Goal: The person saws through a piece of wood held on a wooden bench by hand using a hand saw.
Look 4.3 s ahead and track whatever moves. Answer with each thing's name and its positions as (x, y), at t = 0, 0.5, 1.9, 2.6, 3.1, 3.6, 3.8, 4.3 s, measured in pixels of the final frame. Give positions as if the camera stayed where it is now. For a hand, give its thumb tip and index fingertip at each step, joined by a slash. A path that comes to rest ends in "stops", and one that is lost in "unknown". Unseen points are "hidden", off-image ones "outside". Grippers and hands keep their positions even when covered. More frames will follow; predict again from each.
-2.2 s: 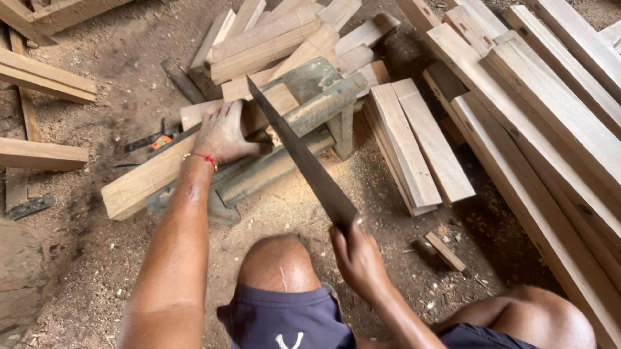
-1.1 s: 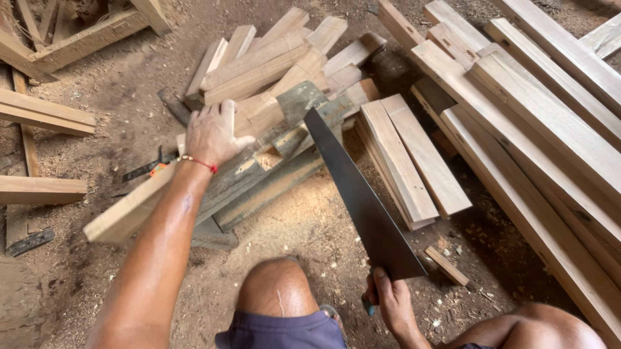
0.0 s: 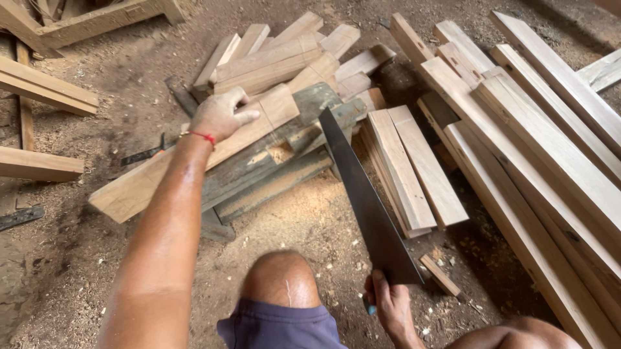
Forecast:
hand saw with blue handle: (370, 215) (335, 206) (381, 206) (376, 200) (377, 201) (378, 198) (352, 184) (316, 173)
light wooden plank with pencil marks: (197, 153) (203, 164) (195, 140) (199, 168) stops
left hand: (259, 116)/(246, 105) (254, 125)/(246, 120) (257, 114)/(239, 103) (254, 154)/(255, 127) (258, 141)/(251, 116) (273, 168)/(255, 113) (275, 174)/(254, 114) (271, 171)/(252, 119)
right hand: (378, 271)/(370, 288) (362, 271)/(356, 289) (390, 264)/(383, 276) (387, 255)/(377, 270) (389, 260)/(380, 272) (388, 261)/(381, 272) (365, 254)/(362, 254) (343, 232)/(340, 236)

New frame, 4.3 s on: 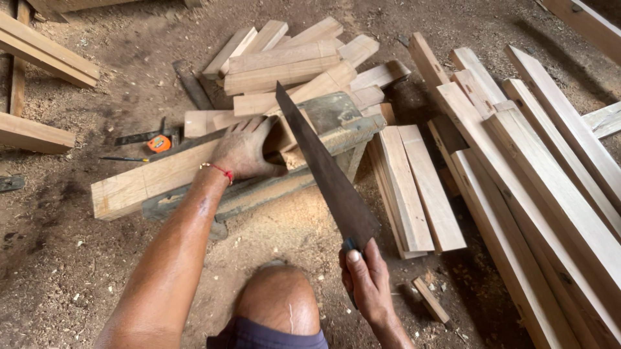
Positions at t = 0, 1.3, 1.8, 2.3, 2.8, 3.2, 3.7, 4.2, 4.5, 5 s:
hand saw with blue handle: (332, 184) (318, 172) (341, 208) (316, 169) (333, 196) (313, 157) (297, 127) (322, 168) (317, 161) (297, 131)
left hand: (284, 176)/(271, 118) (283, 176)/(265, 113) (282, 178)/(267, 117) (284, 176)/(266, 114) (286, 180)/(259, 117) stops
right hand: (353, 250)/(348, 252) (337, 235)/(335, 231) (360, 274)/(356, 266) (335, 235)/(333, 226) (356, 268)/(350, 268) (336, 227)/(333, 222) (315, 189)/(318, 179) (337, 234)/(334, 229) (334, 232)/(331, 222) (311, 186)/(312, 179)

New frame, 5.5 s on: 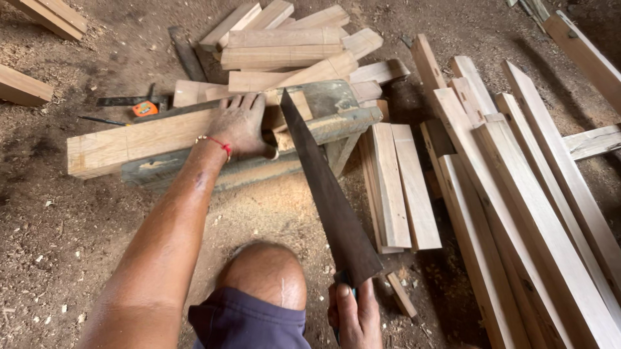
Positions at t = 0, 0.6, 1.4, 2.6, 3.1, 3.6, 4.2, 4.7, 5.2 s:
hand saw with blue handle: (335, 207) (326, 181) (299, 105) (328, 193) (328, 188) (294, 115) (300, 120) (327, 194) (335, 215)
right hand: (344, 285)/(344, 265) (333, 250)/(327, 249) (307, 159)/(309, 155) (335, 259)/(332, 263) (335, 259)/(326, 266) (305, 176)/(307, 171) (305, 176)/(311, 168) (335, 259)/(330, 267) (344, 292)/(339, 288)

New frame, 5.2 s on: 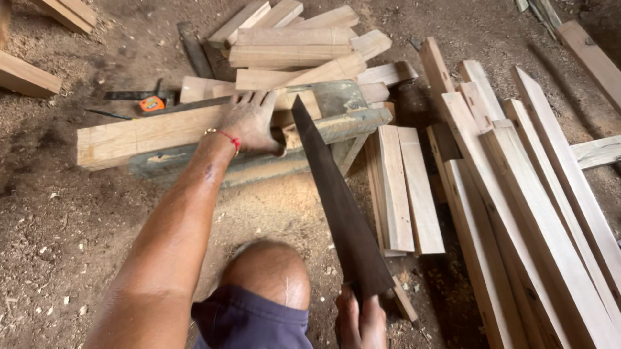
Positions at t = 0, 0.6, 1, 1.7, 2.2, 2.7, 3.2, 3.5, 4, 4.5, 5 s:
hand saw with blue handle: (343, 215) (335, 189) (338, 206) (340, 196) (345, 218) (326, 169) (312, 120) (340, 214) (319, 143) (346, 213) (342, 210)
light wooden plank with pencil marks: (198, 129) (199, 121) (203, 129) (202, 120) (204, 124) (200, 124) (205, 125) (202, 123) (205, 124) (210, 122) (205, 124)
right hand: (351, 293)/(346, 290) (341, 254)/(337, 262) (343, 274)/(339, 270) (347, 265)/(344, 269) (348, 294)/(343, 292) (334, 237)/(332, 236) (317, 180)/(325, 175) (342, 284)/(338, 279) (327, 207)/(330, 193) (350, 286)/(349, 276) (349, 281)/(346, 274)

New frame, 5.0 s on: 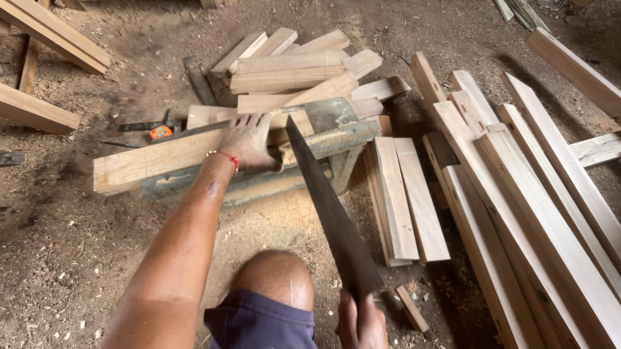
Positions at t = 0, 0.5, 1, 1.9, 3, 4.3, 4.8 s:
hand saw with blue handle: (338, 221) (318, 177) (311, 156) (368, 234) (373, 228) (310, 158) (339, 220)
left hand: (283, 173)/(267, 113) (283, 172)/(264, 113) (284, 174)/(265, 112) (283, 137)/(270, 100) (288, 145)/(277, 126) (280, 172)/(257, 110) (283, 174)/(262, 114)
right hand: (349, 290)/(346, 283) (334, 240)/(330, 242) (324, 215)/(322, 211) (369, 297)/(358, 307) (372, 285)/(354, 289) (323, 213)/(321, 210) (354, 284)/(346, 286)

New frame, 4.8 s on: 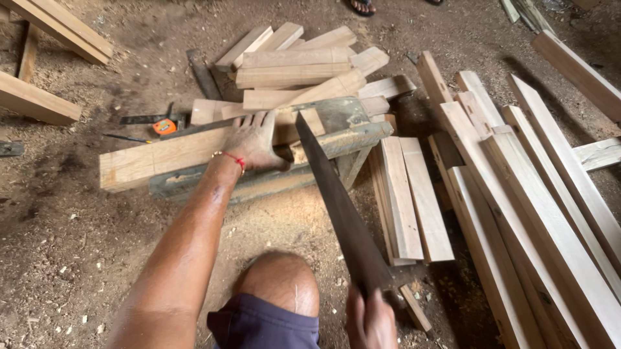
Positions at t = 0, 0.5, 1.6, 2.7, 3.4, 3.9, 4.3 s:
hand saw with blue handle: (346, 221) (348, 223) (327, 174) (368, 230) stops
left hand: (290, 173)/(270, 110) (288, 169)/(268, 108) (286, 168)/(267, 110) (289, 133)/(274, 103) (256, 168)/(236, 131) (251, 165)/(232, 133) (245, 144)/(238, 124)
right hand: (361, 286)/(351, 288) (360, 299)/(353, 296) (340, 235)/(334, 235) (369, 290)/(362, 279) (362, 287)/(351, 280) (361, 286)/(351, 282) (367, 286)/(357, 297)

